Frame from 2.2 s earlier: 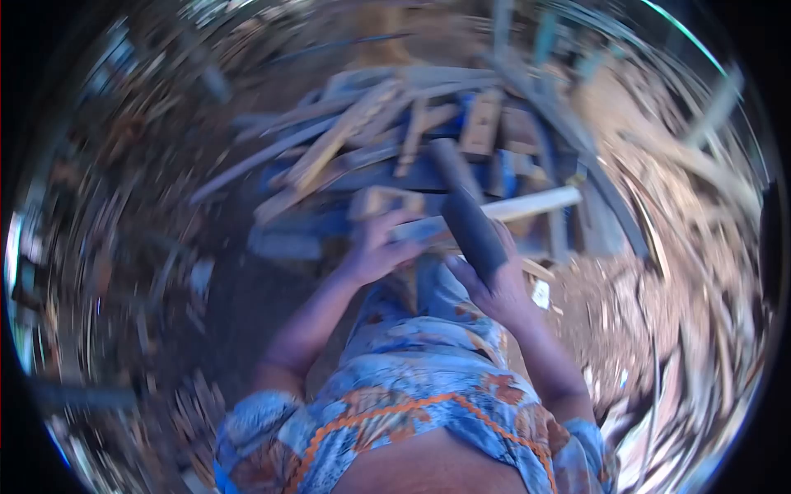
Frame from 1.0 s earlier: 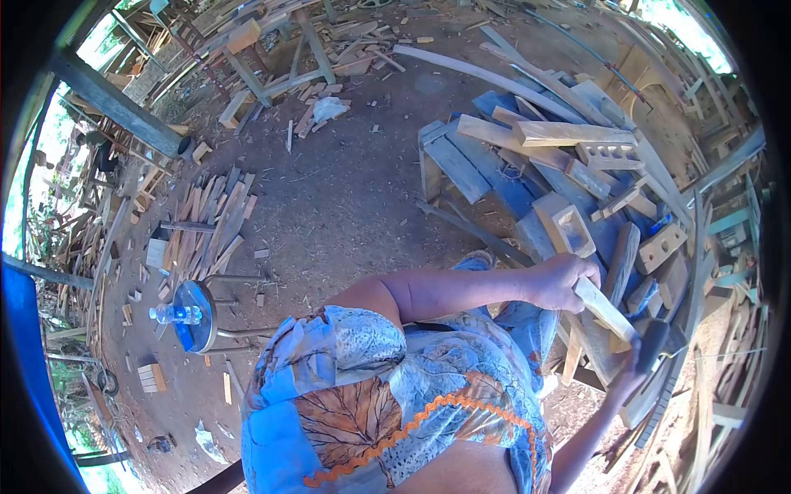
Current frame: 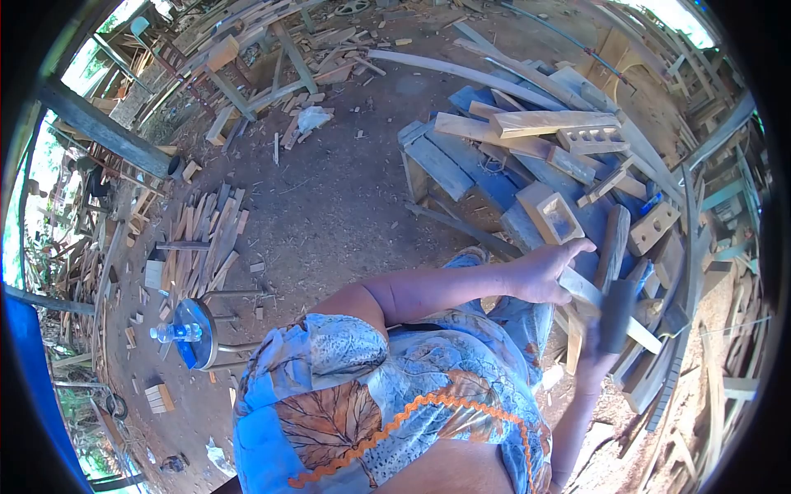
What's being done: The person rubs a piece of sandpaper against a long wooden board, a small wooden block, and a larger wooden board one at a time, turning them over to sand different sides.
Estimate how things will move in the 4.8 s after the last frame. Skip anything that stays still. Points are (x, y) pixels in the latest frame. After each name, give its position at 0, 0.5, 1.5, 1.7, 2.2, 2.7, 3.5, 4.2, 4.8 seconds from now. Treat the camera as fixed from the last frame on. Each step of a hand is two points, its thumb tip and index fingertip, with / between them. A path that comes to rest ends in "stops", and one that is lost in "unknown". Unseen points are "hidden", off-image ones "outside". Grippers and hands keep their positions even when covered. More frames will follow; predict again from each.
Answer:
dark sandpaper sheet: (615, 316) (646, 329) (597, 309) (626, 322) (642, 320) (668, 333) (655, 339) (665, 348) (665, 343)
long pale wooden board: (606, 308) (607, 309) (616, 319) (606, 310) (612, 312) (611, 305) (601, 299) (613, 293) (613, 270)
left hand: (567, 300)/(591, 243) (562, 302)/(592, 250) (564, 304)/(589, 269) (560, 303)/(586, 270) (563, 305)/(581, 284) (583, 268)/(568, 279) (579, 250)/(566, 275) (582, 241)/(578, 264) (591, 232)/(587, 251)
right hand: (591, 320)/(613, 299) (632, 320)/(645, 316) (575, 315)/(605, 287) (611, 325)/(626, 309) (625, 315)/(636, 309) (650, 335)/(648, 337) (642, 334)/(649, 331) (657, 340)/(654, 340) (655, 334)/(659, 335)

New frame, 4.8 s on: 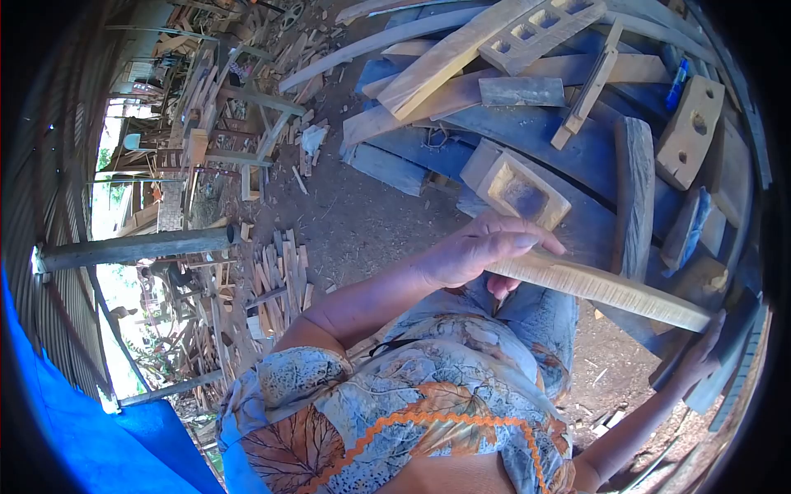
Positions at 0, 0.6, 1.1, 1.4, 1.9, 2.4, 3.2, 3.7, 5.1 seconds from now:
dark sandpaper sheet: (734, 329) (690, 330) (699, 344) (695, 341) (709, 342) (636, 360) (585, 382) (728, 347) (658, 368)
long pale wooden board: (599, 287) (622, 295) (618, 308) (617, 311) (609, 292) (615, 307) (611, 304) (620, 334) (615, 310)
left hand: (530, 239)/(556, 252) (515, 259)/(547, 285) (502, 287)/(532, 319) (496, 279)/(518, 320) (496, 258)/(514, 302) (506, 299)/(506, 325) (508, 296)/(503, 322) (495, 372)/(539, 353) (502, 330)/(516, 315)
right hand: (719, 316)/(729, 309) (666, 324)/(696, 298) (676, 344)/(698, 319) (672, 336)/(694, 316) (689, 338)/(710, 317) (592, 357)/(639, 327) (550, 375)/(598, 353) (714, 338)/(703, 349) (623, 373)/(666, 345)

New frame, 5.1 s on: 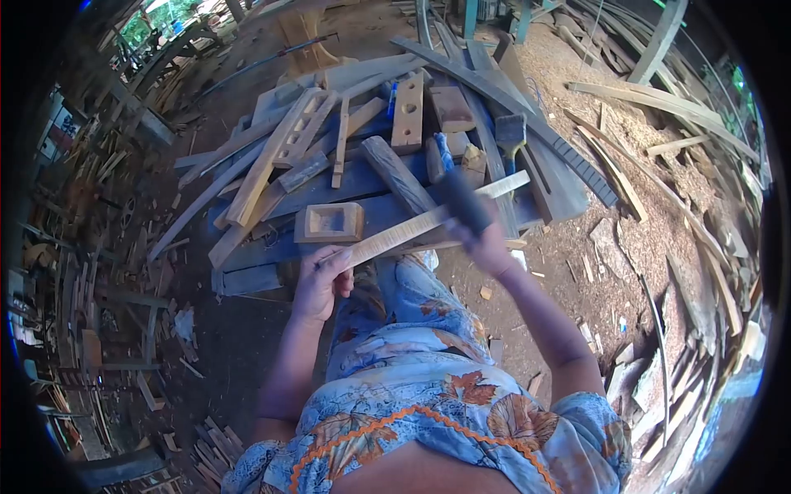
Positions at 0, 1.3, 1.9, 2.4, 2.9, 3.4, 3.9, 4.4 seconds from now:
dark sandpaper sheet: (462, 204) (555, 177) stops
long pale wooden board: (423, 224) (315, 136) stops
left hand: (344, 255)/(353, 254) (282, 189)/(265, 175) (494, 355)/(476, 302) (510, 403)/(523, 400) outside (462, 234)/(466, 194) (477, 124)/(455, 103) (471, 117)/(445, 101)
right hand: (448, 228)/(452, 192) (542, 188)/(553, 173) (540, 188)/(552, 176) (539, 187)/(552, 174) (540, 187)/(554, 174) (542, 187)/(555, 173) (541, 185)/(554, 165) (538, 189)/(551, 163)

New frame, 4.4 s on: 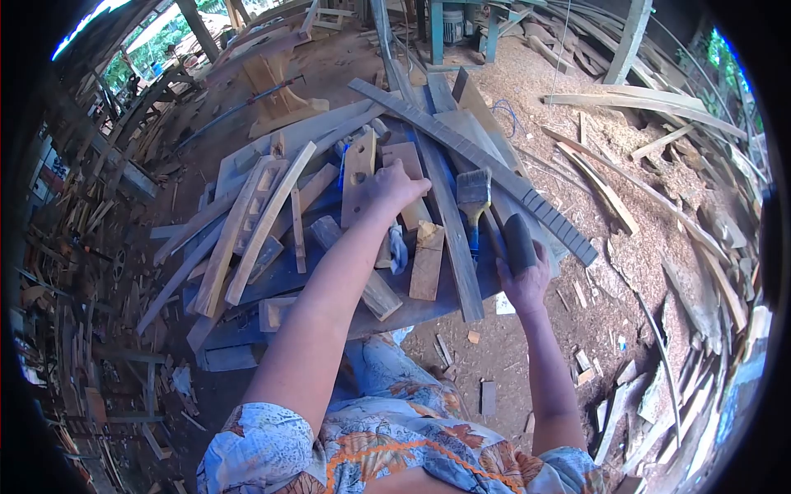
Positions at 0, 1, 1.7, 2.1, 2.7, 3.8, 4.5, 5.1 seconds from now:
dark sandpaper sheet: (520, 243) (313, 330) (303, 338) (317, 322) (358, 271) (370, 254) (379, 268) (359, 286)
small reddish wooden block: (403, 164) (336, 289) (342, 289) (343, 281) (333, 299) (331, 302) (330, 313) (324, 318)
left hand: (425, 184)/(396, 166) (281, 303)/(317, 300) (286, 298)/(317, 288) (286, 304)/(319, 296) (295, 293)/(331, 290) (328, 327)/(320, 302) (322, 334)/(296, 300) (287, 306)/(308, 295)
right hand: (503, 263)/(518, 231) (313, 359)/(300, 311) (308, 360)/(292, 324) (318, 339)/(305, 299) (341, 300)/(352, 263) (357, 281)/(361, 244) (363, 284)/(370, 261) (344, 310)/(356, 272)

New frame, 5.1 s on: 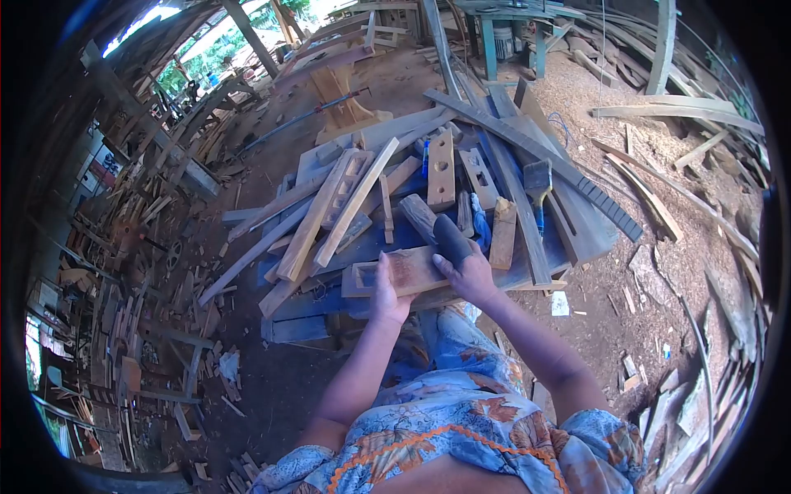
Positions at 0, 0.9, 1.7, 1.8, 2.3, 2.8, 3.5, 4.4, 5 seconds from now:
dark sandpaper sheet: (451, 240) (441, 239) (459, 223) (444, 229) (444, 229) (454, 227) (410, 279) (470, 260) (436, 328)
small reddish wooden block: (417, 269) (410, 273) (418, 265) (415, 262) (422, 265) (422, 265) (422, 256) (383, 226) (397, 188)
left hand: (387, 254)/(403, 251) (376, 265)/(394, 255) (411, 276)/(406, 253) (421, 280)/(416, 252) (423, 283)/(418, 262) (425, 282)/(421, 261) (376, 251)/(397, 250) (337, 220)/(367, 221) (377, 181)/(378, 181)
right hand: (437, 259)/(448, 229) (429, 261)/(434, 228) (442, 240)/(450, 211) (428, 248)/(433, 214) (430, 251)/(429, 216) (439, 244)/(440, 212) (398, 308)/(404, 265) (456, 281)/(466, 245) (434, 344)/(429, 330)

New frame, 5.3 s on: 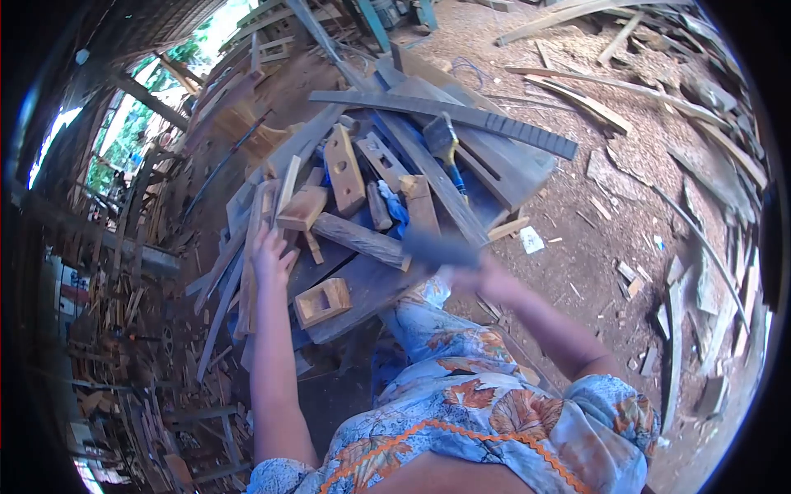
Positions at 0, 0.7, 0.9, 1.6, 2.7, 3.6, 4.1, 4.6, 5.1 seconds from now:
dark sandpaper sheet: (440, 251) (589, 149) (591, 137) (472, 202) (414, 260) (299, 322) (392, 201) (473, 121) (294, 334)
large grey grooved wooden board: (447, 112) (450, 111) (450, 109) (397, 159) (265, 229) (345, 248) (341, 266) (331, 271) (341, 262)
left hand: (272, 232)/(264, 227) (296, 274)/(299, 262) (313, 276)/(315, 267) (410, 211)/(340, 160) (163, 375)/(174, 338) (215, 379)/(223, 355) stops
right hand: (439, 278)/(429, 246) (569, 144)/(572, 142) (572, 135)/(580, 130) (436, 231)/(424, 188) (399, 307)/(398, 250) (314, 362)/(271, 305) (390, 232)/(372, 186) (452, 132)/(474, 128) (313, 356)/(267, 328)

